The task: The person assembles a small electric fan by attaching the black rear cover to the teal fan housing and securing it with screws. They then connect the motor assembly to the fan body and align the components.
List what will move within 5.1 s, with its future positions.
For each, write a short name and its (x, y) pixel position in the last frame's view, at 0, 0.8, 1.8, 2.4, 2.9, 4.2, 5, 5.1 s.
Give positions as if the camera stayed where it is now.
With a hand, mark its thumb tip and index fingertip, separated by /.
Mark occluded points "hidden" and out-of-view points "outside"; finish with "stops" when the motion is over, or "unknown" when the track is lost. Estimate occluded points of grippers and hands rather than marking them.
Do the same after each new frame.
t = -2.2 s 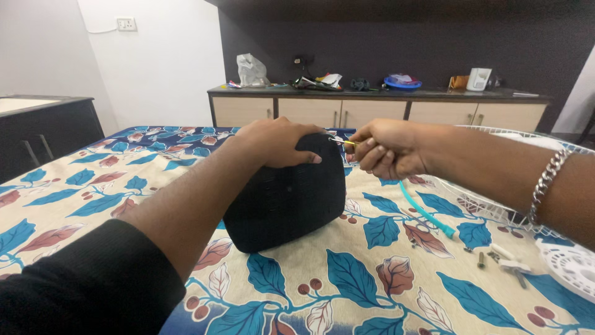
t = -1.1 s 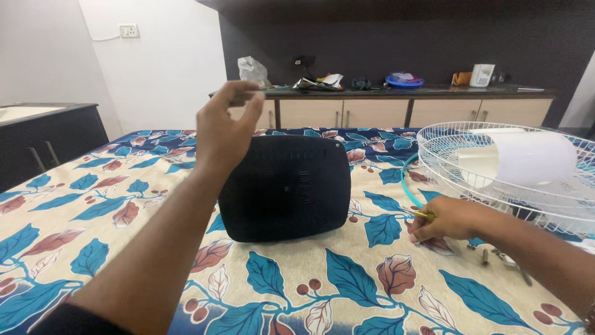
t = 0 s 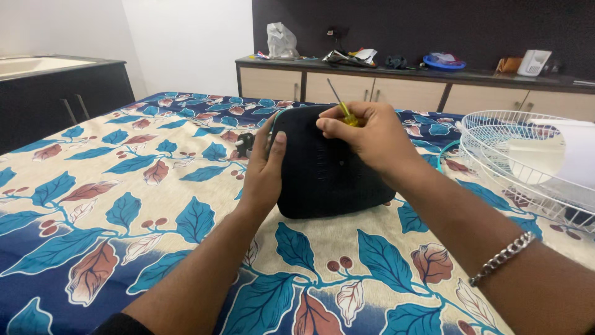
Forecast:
yellow screwdriver: (346, 111) (313, 118) (312, 106) (304, 109) (308, 107) (321, 137) (311, 130) (305, 129)
right hand: (322, 124)/(319, 120) (287, 134)/(291, 128) (281, 123)/(296, 118) (282, 128)/(284, 121) (280, 127)/(289, 126) (318, 144)/(315, 125) (301, 137)/(306, 120) (288, 141)/(296, 123)

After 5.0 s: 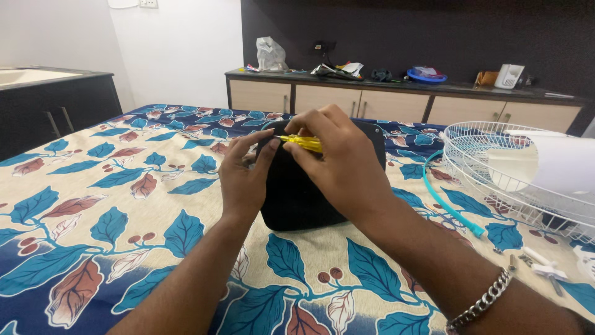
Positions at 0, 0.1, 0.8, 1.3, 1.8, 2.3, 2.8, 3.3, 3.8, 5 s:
yellow screwdriver: (299, 141) (293, 140) (278, 141) (271, 140) (269, 140) (266, 140) (272, 138) (278, 135) (281, 137) (275, 147)
left hand: (275, 143)/(271, 130) (273, 144)/(271, 131) (268, 145)/(265, 130) (267, 146)/(262, 130) (266, 143)/(262, 130) (267, 145)/(261, 130) (273, 152)/(259, 124) stops
right hand: (290, 148)/(294, 131) (277, 152)/(284, 135) (290, 158)/(273, 113) (280, 148)/(259, 114) (272, 155)/(253, 125) (271, 154)/(252, 120) (278, 153)/(262, 134) (272, 157)/(252, 143) (274, 155)/(251, 141) (267, 163)/(255, 154)

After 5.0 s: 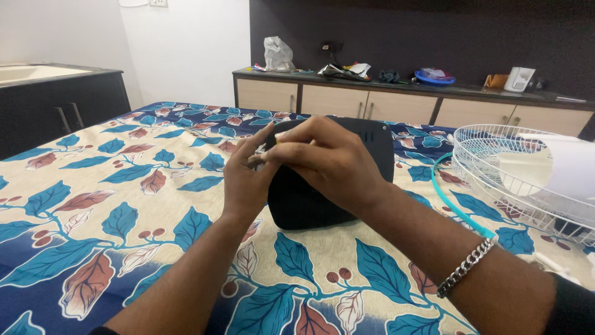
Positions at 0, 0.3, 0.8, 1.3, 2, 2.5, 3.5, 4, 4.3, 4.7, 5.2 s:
fan body with black base cover: (330, 174) (331, 174) (332, 174) (330, 174) (331, 174) (331, 174) (331, 174) (330, 174) (332, 175) (331, 171) (323, 165)
yellow screwdriver: (290, 147) (288, 149) (290, 129) hidden hidden hidden hidden (290, 140) (346, 110) (437, 162) (458, 226)
left hand: (281, 153)/(272, 122) (284, 150)/(274, 128) (285, 152)/(275, 127) (284, 152)/(272, 123) (287, 154)/(273, 123) (285, 153)/(274, 123) (284, 152)/(274, 129) (283, 153)/(271, 123) (288, 152)/(274, 123) (288, 146)/(270, 122) (282, 141)/(259, 139)
right hand: (280, 162)/(269, 152) (285, 152)/(266, 128) (285, 151)/(270, 133) (288, 152)/(273, 137) (285, 168)/(273, 146) (292, 157)/(273, 140) (288, 151)/(266, 129) (287, 155)/(289, 143) (356, 85)/(350, 84) (411, 171)/(420, 178) (439, 249)/(445, 243)

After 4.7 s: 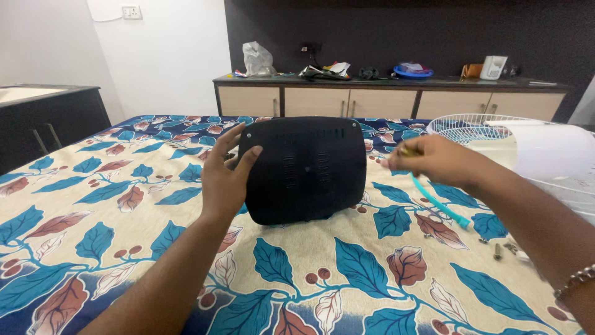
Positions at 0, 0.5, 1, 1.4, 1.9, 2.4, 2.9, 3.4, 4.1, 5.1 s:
fan body with black base cover: (305, 169) (298, 163) (299, 163) (308, 162) (293, 129) (307, 135) (308, 136) (310, 140) (311, 141) (305, 137)
yellow screwdriver: (407, 152) (434, 212) (443, 219) (440, 214) (340, 192) (307, 185) (304, 188) (311, 189) (308, 188) (300, 189)
small silver screw: (249, 135) (243, 129) (245, 129) (258, 123) (228, 122) (244, 119) (247, 118) (250, 119) (253, 112) (246, 105)
left hand: (259, 148)/(239, 124) (254, 143)/(232, 143) (257, 183)/(253, 185) (265, 178)/(259, 186) (264, 166)/(268, 170) (275, 173)/(273, 173) (276, 175)/(274, 175) (277, 176)/(273, 175) (270, 170)/(271, 172) (259, 166)/(258, 167)
right hand: (383, 163)/(393, 169) (418, 236)/(424, 230) (429, 241)/(435, 237) (422, 229)/(424, 229) (316, 196)/(311, 195) (295, 191)/(288, 194) (292, 193)/(286, 201) (288, 195)/(288, 202) (289, 192)/(291, 201) (302, 196)/(306, 183)

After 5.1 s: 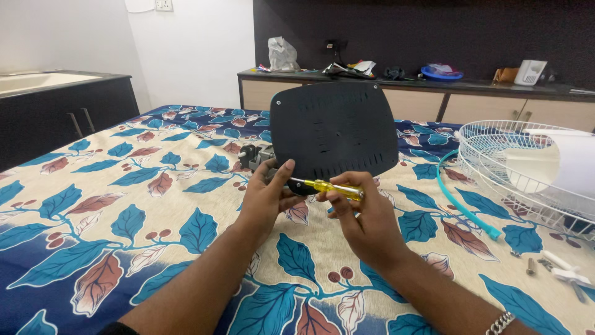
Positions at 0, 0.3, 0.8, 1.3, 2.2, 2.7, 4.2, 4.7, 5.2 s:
fan body with black base cover: (335, 137) (330, 135) (336, 136) (337, 139) (341, 144) (349, 151) (348, 150) (344, 145) (345, 144)
yellow screwdriver: (329, 188) (339, 194) (337, 198) (337, 200) (336, 199) (326, 194) (317, 193) (320, 188) (313, 190)
small silver screw: (278, 102) (271, 104) (279, 104) (280, 105) (286, 107) (304, 110) (302, 109) (293, 105) (292, 105)
small silver screw: (297, 185) (294, 184) (299, 186) (299, 188) (302, 190) (308, 195) (305, 195) stops
left hand: (288, 163)/(285, 164) (285, 162)/(285, 163) (290, 164)/(288, 165) (291, 165)/(287, 165) (294, 167)/(290, 166) (301, 172)/(294, 168) (299, 170)/(295, 168) (297, 168)/(295, 166) (297, 166)/(294, 166)
right hand: (331, 195)/(335, 183) (328, 200)/(333, 182) (330, 199)/(336, 199) (327, 199)/(334, 200) (323, 199)/(335, 199) (319, 205)/(322, 183) (327, 206)/(314, 179) (333, 201)/(322, 171) (319, 205)/(307, 173)

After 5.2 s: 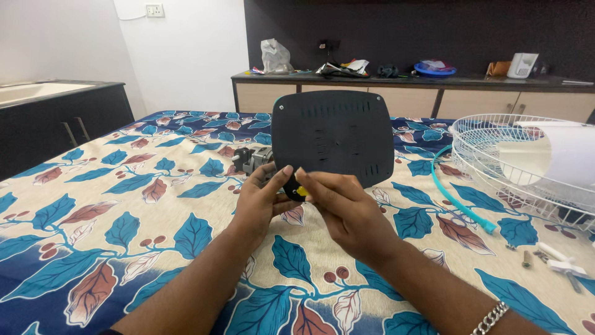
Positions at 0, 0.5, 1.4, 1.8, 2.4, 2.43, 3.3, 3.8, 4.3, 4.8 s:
fan body with black base cover: (335, 144) (335, 144) (334, 143) (341, 149) (339, 149) (339, 149) (341, 150) (344, 153) (339, 149) (330, 141)
small silver screw: (281, 107) (281, 107) (281, 107) (292, 110) (289, 110) (288, 110) (292, 109) (296, 111) (289, 110) (273, 105)
right hand: (310, 206)/(296, 175) (311, 206)/(298, 181) (317, 203)/(310, 168) (307, 209)/(301, 184) (310, 205)/(311, 188) (312, 204)/(311, 186) (313, 203)/(303, 174) (318, 205)/(303, 177) (307, 213)/(308, 195) (308, 210)/(307, 197)

